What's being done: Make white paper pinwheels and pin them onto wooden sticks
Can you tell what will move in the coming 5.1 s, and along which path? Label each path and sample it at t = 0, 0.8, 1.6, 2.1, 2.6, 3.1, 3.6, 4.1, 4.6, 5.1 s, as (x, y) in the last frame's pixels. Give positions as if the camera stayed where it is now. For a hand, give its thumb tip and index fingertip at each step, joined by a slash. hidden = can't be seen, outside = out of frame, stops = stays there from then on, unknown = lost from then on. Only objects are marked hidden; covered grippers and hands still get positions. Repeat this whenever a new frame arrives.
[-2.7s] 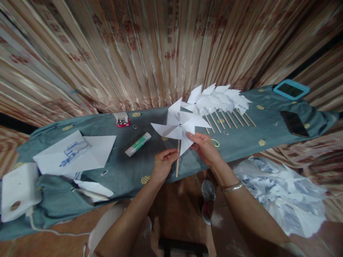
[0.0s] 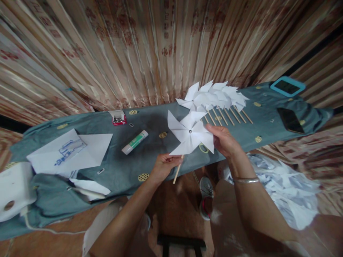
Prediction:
white paper pinwheel on a stick: (190, 132) (188, 131) (186, 128) (185, 127) (183, 125) (182, 125) (181, 124) (174, 121) (162, 116) (186, 95)
left hand: (186, 160)/(183, 157) (185, 160)/(182, 156) (184, 157)/(182, 154) (183, 155)/(181, 153) (183, 155)/(180, 152) (183, 153)/(180, 150) (183, 152)/(180, 150) (179, 149)/(177, 146) (171, 142)/(169, 139) (174, 146)/(173, 143)
right hand: (206, 126)/(204, 132) (203, 129)/(202, 135) (199, 131)/(197, 134) (195, 132)/(197, 138) (192, 132)/(195, 142) (187, 135)/(187, 144) (182, 136)/(182, 145) (175, 144)/(179, 154) (167, 160)/(173, 165) (191, 133)/(194, 138)

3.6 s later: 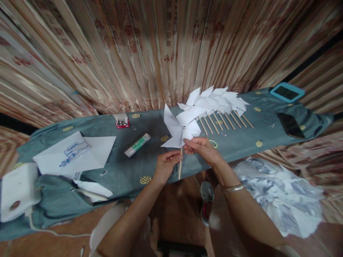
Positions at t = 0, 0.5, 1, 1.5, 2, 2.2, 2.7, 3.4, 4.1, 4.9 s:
white paper pinwheel on a stick: (183, 128) (177, 125) (165, 120) (188, 100) (192, 102) (190, 104) (189, 106) (188, 108) stops
left hand: (185, 156)/(182, 154) (181, 152)/(179, 149) (173, 146)/(171, 143) (177, 149)/(175, 147) (176, 154)/(175, 152) (176, 156)/(175, 153) (177, 157)/(176, 156) unknown
right hand: (184, 140)/(184, 148) (177, 148)/(181, 157) (169, 163)/(175, 168) (192, 137)/(196, 142) (201, 130)/(204, 132) (201, 130)/(204, 131) (200, 131)/(204, 131) (192, 135)/(196, 135) (180, 144)/(182, 143) (164, 157)/(165, 157)

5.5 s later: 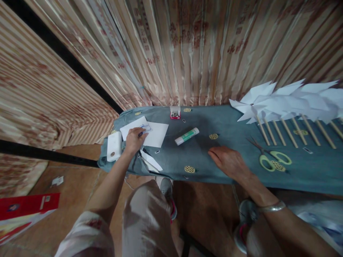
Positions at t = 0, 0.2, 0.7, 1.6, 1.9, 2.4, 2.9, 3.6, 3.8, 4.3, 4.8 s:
white paper square with blue drawing: (137, 129) (138, 129) (137, 129) (137, 128) (134, 130) (203, 143) (224, 157) (221, 156) stops
left hand: (147, 133)/(146, 130) (146, 133)/(146, 131) (141, 130)/(142, 132) (140, 130)/(139, 131) (135, 129)/(133, 130) (201, 166)/(206, 165) (226, 170)/(229, 171) (215, 172)/(217, 170) (220, 181)/(218, 172) (164, 166)/(164, 167) (150, 170)/(149, 171)
right hand: (210, 153)/(209, 154) (210, 153)/(209, 154) (211, 152)/(210, 154) (211, 152)/(210, 153) (211, 152)/(210, 154) (226, 151)/(223, 151) (242, 171)/(236, 161) (234, 172)/(229, 168) (228, 175)/(225, 166) (225, 174)/(222, 166) (224, 173)/(223, 167)

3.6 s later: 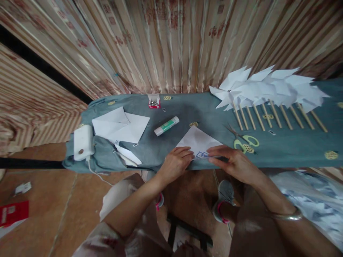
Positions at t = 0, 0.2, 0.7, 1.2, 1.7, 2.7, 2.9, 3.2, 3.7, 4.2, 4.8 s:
wooden stick: hidden hidden hidden hidden hidden (172, 157) (165, 121) (181, 127) (172, 120) stops
left hand: (192, 161)/(195, 159) (196, 169)/(195, 160) (139, 161)/(140, 161) (125, 166)/(125, 168) (126, 169)/(129, 169) (174, 208)/(196, 195) (170, 157)/(176, 153) (180, 152)/(183, 151) (166, 139)/(168, 137) (189, 167)/(190, 152) (189, 152)/(190, 151)
right hand: (209, 159)/(205, 156) (204, 163)/(202, 154) (201, 162)/(200, 155) (200, 161)/(200, 155) (200, 161)/(200, 157) (203, 161)/(200, 155) (204, 162)/(199, 156) (206, 162)/(199, 156) (211, 163)/(200, 155) (213, 164)/(203, 154) (214, 148)/(211, 149)

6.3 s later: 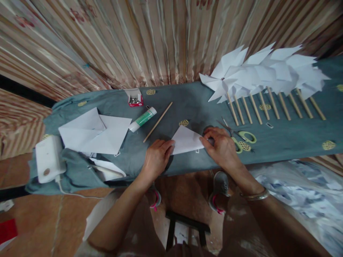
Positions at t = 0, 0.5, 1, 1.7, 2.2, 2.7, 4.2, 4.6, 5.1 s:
white paper square with blue drawing: (185, 141) (185, 140) (185, 141) (191, 139) (188, 140) (187, 143) (189, 144) (192, 147) (199, 158)
left hand: (173, 147)/(174, 143) (172, 146)/(174, 142) (173, 147)/(174, 143) (173, 147)/(174, 142) (179, 169)/(181, 154) (164, 172)/(165, 160) (190, 164)/(193, 163) (177, 158)/(185, 153) (185, 172)/(192, 167)
right hand: (201, 137)/(202, 141) (201, 137)/(202, 141) (201, 138)/(201, 139) (183, 163)/(177, 153) (185, 164)/(180, 153) (215, 156)/(215, 146) (211, 154)/(201, 150) (213, 163)/(204, 158) (219, 159)/(210, 157)

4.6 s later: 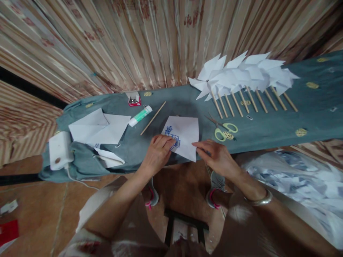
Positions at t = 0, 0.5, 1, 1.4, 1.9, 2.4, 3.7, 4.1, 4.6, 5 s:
white paper square with blue drawing: (181, 136) (188, 146) (183, 139) (183, 138) (182, 139) (181, 138) (181, 138) (181, 137) (183, 137) (184, 135)
left hand: (169, 147)/(176, 143) (175, 157)/(181, 154) (171, 148)/(171, 149) (169, 147)/(168, 137) (169, 148)/(170, 140) (168, 147)/(170, 140) (167, 147)/(170, 142) (167, 146)/(171, 143) (170, 147)/(183, 142) (171, 148)/(183, 143)
right hand: (198, 148)/(191, 145) (204, 146)/(198, 145) (200, 138)/(202, 143) (199, 137)/(203, 141) (198, 137)/(204, 142) (196, 134)/(203, 141) (199, 135)/(205, 141) (200, 136)/(205, 140) (200, 136)/(205, 140) (187, 155)/(179, 147)

